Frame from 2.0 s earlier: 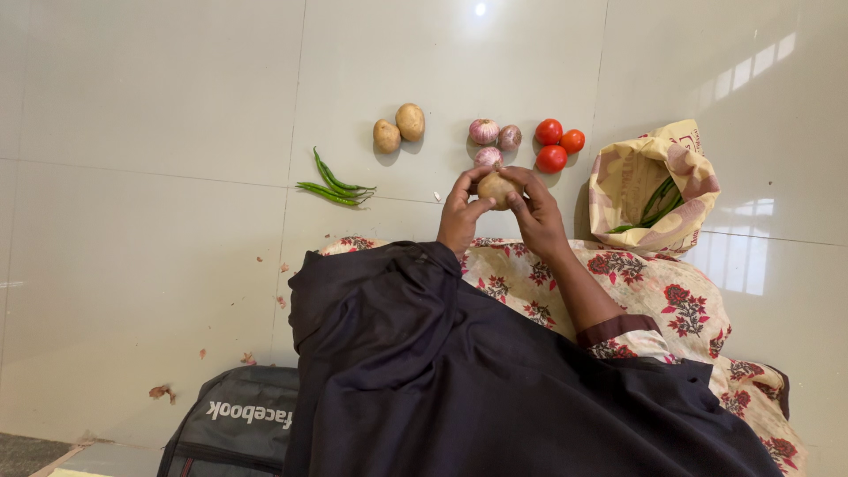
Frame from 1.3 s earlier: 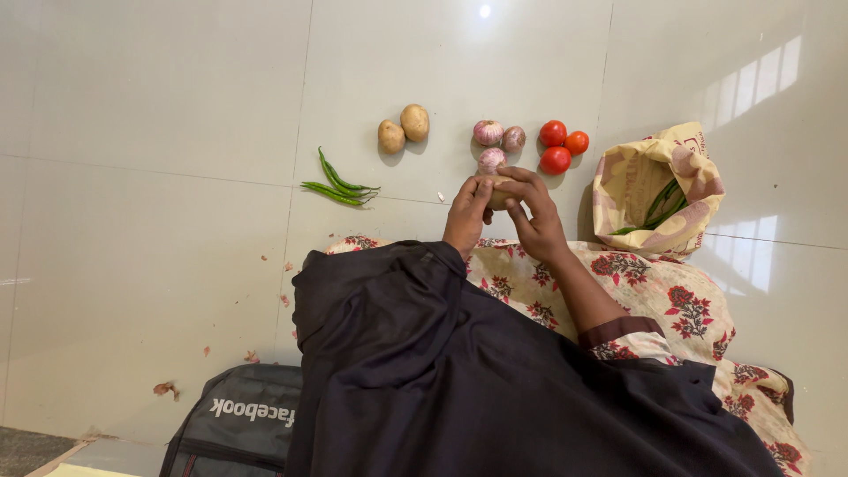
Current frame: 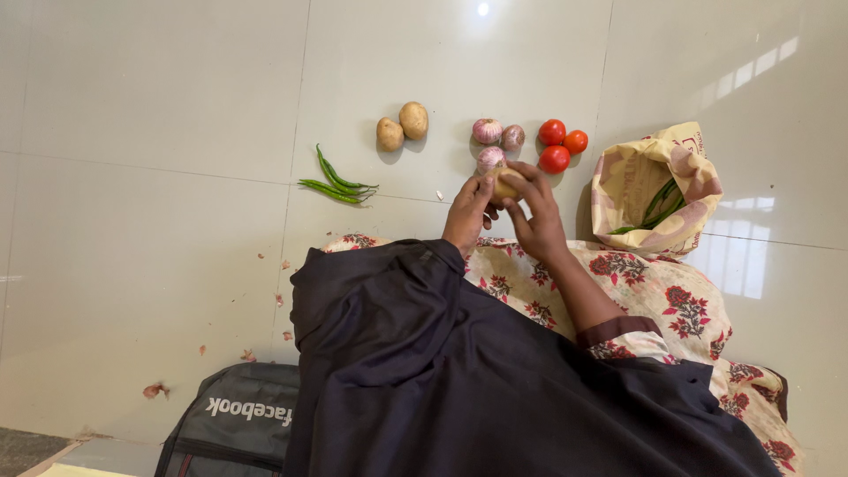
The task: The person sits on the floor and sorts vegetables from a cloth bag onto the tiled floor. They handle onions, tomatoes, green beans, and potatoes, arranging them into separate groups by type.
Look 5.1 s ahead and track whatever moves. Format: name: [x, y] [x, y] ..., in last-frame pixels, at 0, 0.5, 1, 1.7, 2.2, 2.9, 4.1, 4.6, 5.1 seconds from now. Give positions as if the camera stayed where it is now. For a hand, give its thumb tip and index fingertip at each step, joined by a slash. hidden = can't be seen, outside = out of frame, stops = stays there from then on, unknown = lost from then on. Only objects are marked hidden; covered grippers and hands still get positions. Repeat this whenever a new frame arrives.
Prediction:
large light brown potato: [502, 186] [500, 187] [484, 170] [480, 163] [501, 182] [509, 184] [507, 209] [502, 215] [502, 208]
left hand: [486, 178]/[496, 188] [499, 190]/[497, 173] [483, 180]/[471, 160] [469, 169]/[466, 151] [498, 184]/[498, 166] [507, 204]/[504, 164] [513, 207]/[503, 195] [494, 197]/[495, 214] [493, 196]/[495, 202]
right hand: [506, 200]/[503, 175] [519, 185]/[503, 170] [451, 272]/[453, 245] [455, 391]/[446, 385] [514, 193]/[510, 175] [533, 180]/[515, 164] [530, 182]/[508, 202] [508, 203]/[502, 204] [511, 199]/[499, 195]

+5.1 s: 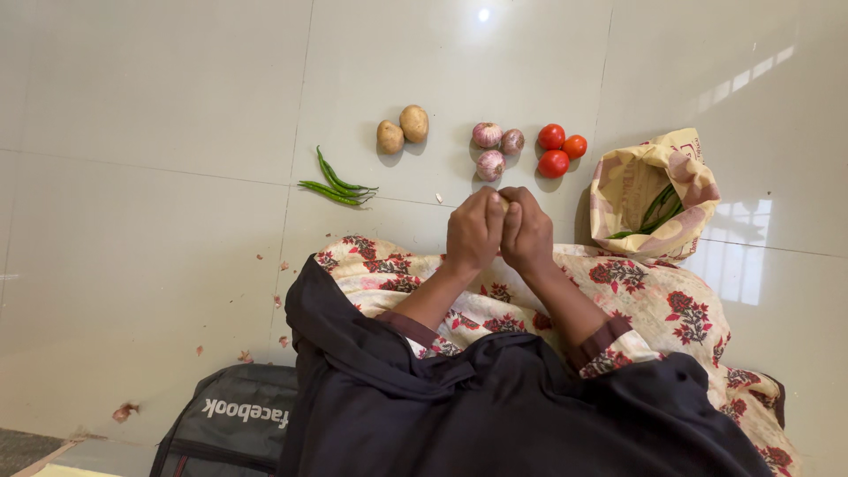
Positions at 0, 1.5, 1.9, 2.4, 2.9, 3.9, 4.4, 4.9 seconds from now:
left hand: [495, 196]/[497, 202] [517, 211]/[511, 197] [500, 198]/[503, 204] [493, 193]/[497, 212] [505, 201]/[499, 202] [492, 190]/[493, 199] [506, 193]/[503, 185] [488, 180]/[499, 197]
right hand: [513, 200]/[501, 195] [528, 192]/[507, 200] [523, 195]/[510, 201] [516, 203]/[506, 196] [527, 182]/[504, 203] [526, 188]/[503, 199] [537, 184]/[508, 201] [511, 199]/[503, 185]

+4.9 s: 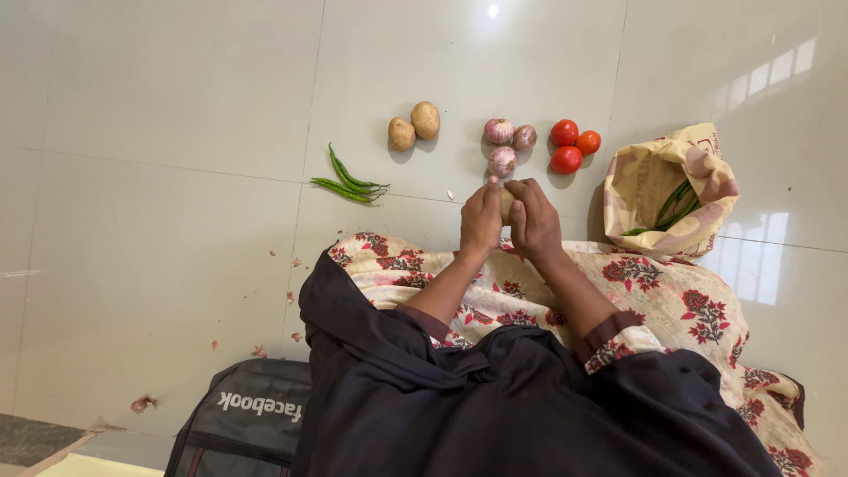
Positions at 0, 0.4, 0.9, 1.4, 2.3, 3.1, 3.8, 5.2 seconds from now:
large light brown potato: [507, 203] [514, 201] [510, 187] [508, 187] [520, 183] [517, 181] stops
left hand: [493, 179]/[504, 196] [506, 186]/[504, 188] [509, 183]/[499, 170] [499, 178]/[499, 173] [499, 175]/[512, 177] [492, 174]/[508, 176] [499, 178]/[502, 161] [507, 177]/[507, 166]
right hand: [516, 198]/[508, 184] [536, 181]/[509, 193] [541, 181]/[512, 195] [521, 191]/[517, 165] [528, 186]/[532, 166] [525, 185]/[529, 155] [535, 179]/[524, 162] [516, 192]/[516, 165]

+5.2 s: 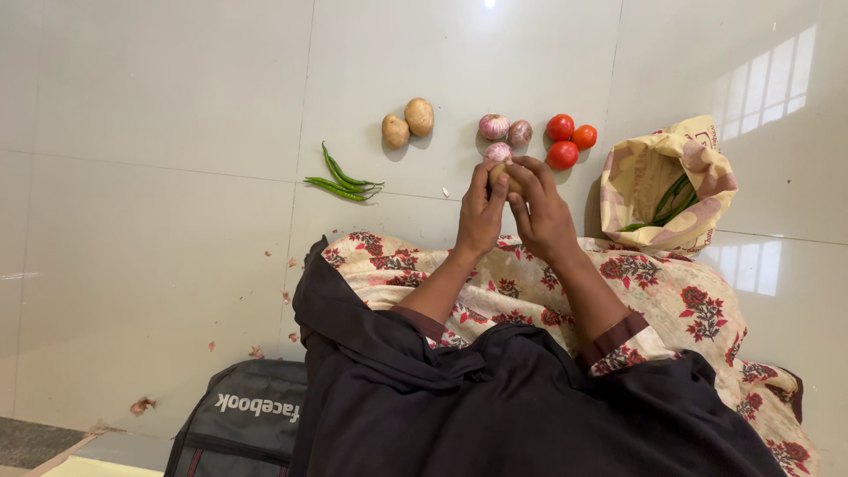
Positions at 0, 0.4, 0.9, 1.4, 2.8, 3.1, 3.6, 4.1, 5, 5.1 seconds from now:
large light brown potato: [507, 180] [516, 179] [525, 178] [513, 185] [528, 182] [531, 180] [519, 183] stops
left hand: [503, 176]/[503, 165] [519, 186]/[508, 159] [528, 192]/[513, 158] [495, 172]/[513, 176] [508, 176]/[522, 160] [502, 173]/[520, 162] [503, 175]/[511, 162] [521, 193]/[508, 159] [502, 175]/[512, 171] [505, 178]/[508, 165]
right hand: [512, 191]/[511, 164] [533, 179]/[522, 161] [555, 169]/[530, 159] [524, 187]/[513, 167] [556, 175]/[537, 165] [562, 173]/[542, 161] [531, 186]/[520, 167] [549, 175]/[527, 163] [526, 193]/[517, 172] [531, 188]/[519, 171]

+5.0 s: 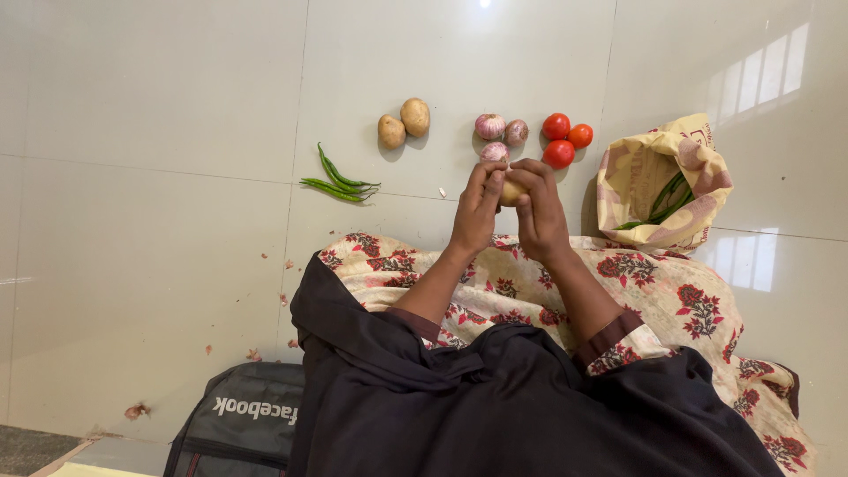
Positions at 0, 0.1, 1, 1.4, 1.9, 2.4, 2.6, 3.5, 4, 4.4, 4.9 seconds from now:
left hand: [496, 174]/[506, 170] [499, 177]/[502, 164] [517, 186]/[507, 159] [494, 172]/[510, 172] [516, 188]/[511, 158] [499, 172]/[512, 181] [499, 173]/[510, 177] [507, 178]/[501, 156] [493, 174]/[492, 158] [504, 179]/[504, 162] [501, 177]/[507, 166]
right hand: [521, 192]/[511, 171] [525, 187]/[513, 170] [543, 173]/[522, 163] [522, 187]/[512, 167] [541, 173]/[519, 162] [537, 183]/[522, 164] [534, 182]/[518, 165] [536, 174]/[524, 169] [512, 190]/[507, 160] [521, 180]/[512, 157] [533, 182]/[526, 160]

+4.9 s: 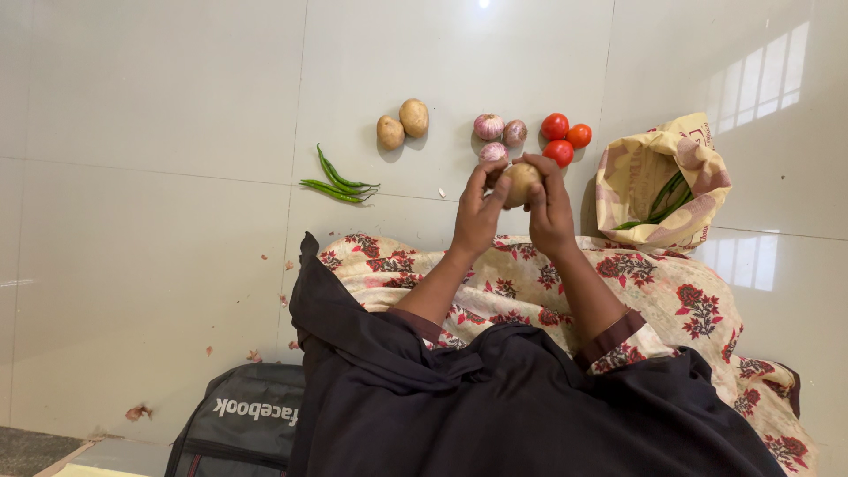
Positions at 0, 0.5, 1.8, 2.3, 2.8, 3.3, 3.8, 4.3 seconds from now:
left hand: [501, 178]/[507, 166] [498, 174]/[502, 166] [498, 174]/[503, 171] [516, 192]/[512, 162] [501, 173]/[508, 177] [511, 183]/[506, 162] [519, 203]/[519, 168] [505, 174]/[510, 174]
right hand: [533, 182]/[526, 160] [524, 182]/[513, 163] [525, 181]/[513, 162] [546, 169]/[521, 159] [533, 180]/[520, 164] [546, 170]/[523, 160] [557, 164]/[528, 158] [538, 176]/[523, 161]

